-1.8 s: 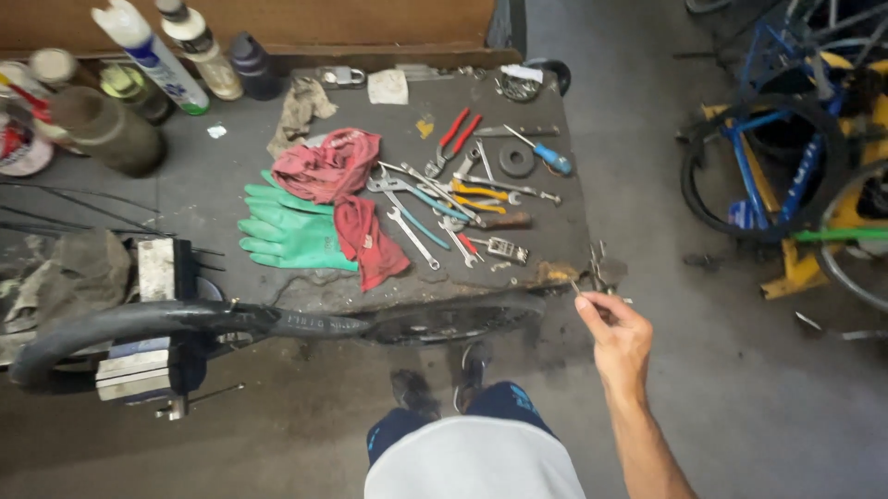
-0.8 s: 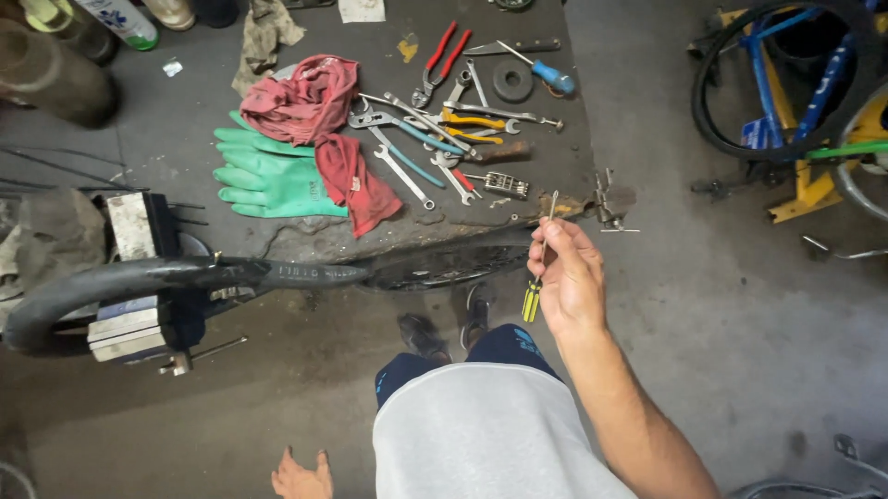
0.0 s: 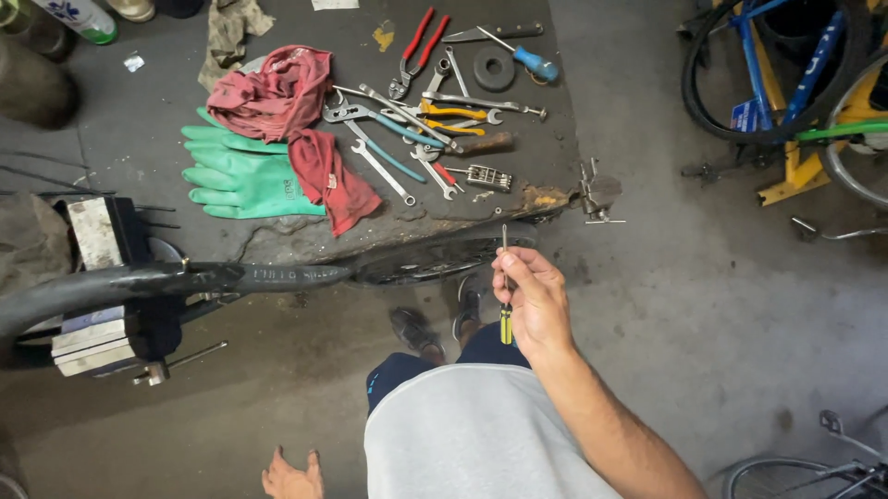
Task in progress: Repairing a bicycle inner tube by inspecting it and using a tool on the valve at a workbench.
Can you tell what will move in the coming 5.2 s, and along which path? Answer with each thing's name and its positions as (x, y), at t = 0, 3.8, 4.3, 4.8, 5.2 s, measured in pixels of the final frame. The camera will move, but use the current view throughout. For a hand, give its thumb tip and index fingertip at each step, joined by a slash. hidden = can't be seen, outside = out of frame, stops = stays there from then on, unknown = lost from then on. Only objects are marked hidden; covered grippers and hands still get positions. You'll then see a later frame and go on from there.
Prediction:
yellow-handled screwdriver: (505, 288) (530, 138) stops
small dark part: hidden (556, 55) (561, 134) (563, 124) hidden
right hand: (505, 259)/(502, 256) (546, 69)/(543, 50) (562, 138)/(552, 132) (556, 131)/(550, 121) (599, 116)/(600, 94)

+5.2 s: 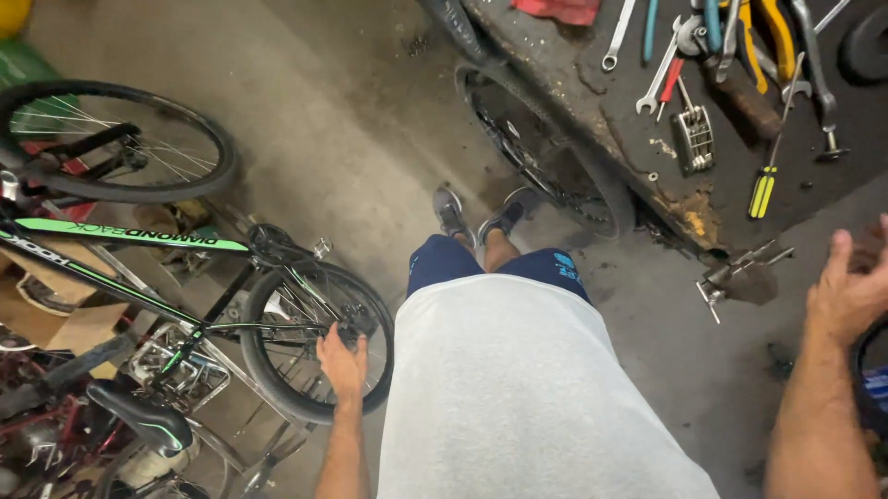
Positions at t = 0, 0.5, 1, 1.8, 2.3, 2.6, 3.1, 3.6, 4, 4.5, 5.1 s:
left hand: (363, 335)/(333, 323) (341, 340)/(317, 324) (311, 318)/(292, 298) (385, 347)/(362, 320) (408, 374)/(382, 345) (424, 370)/(398, 336) (422, 369)/(397, 340) (418, 383)/(393, 358) (418, 386)/(392, 361) (420, 388)/(393, 362) (426, 388)/(400, 361)
right hand: (842, 233)/(884, 218) (684, 360)/(715, 361) (578, 442)/(600, 440) (608, 478)/(618, 474) (645, 469)/(647, 462) (627, 473)/(629, 466) (635, 477)/(634, 470) (652, 476)/(651, 468) (655, 475)/(655, 466) stops

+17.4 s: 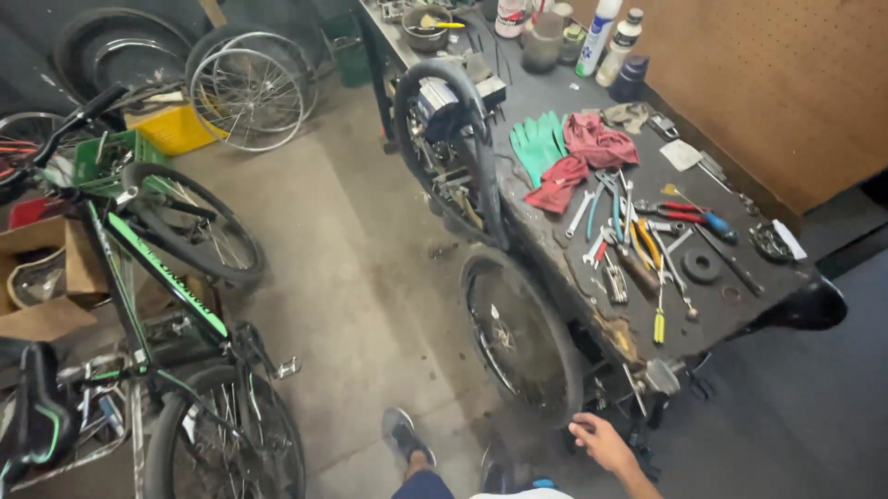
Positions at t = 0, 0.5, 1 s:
right hand: (571, 425)/(570, 421) (533, 265)/(497, 262) (284, 320)/(253, 355)

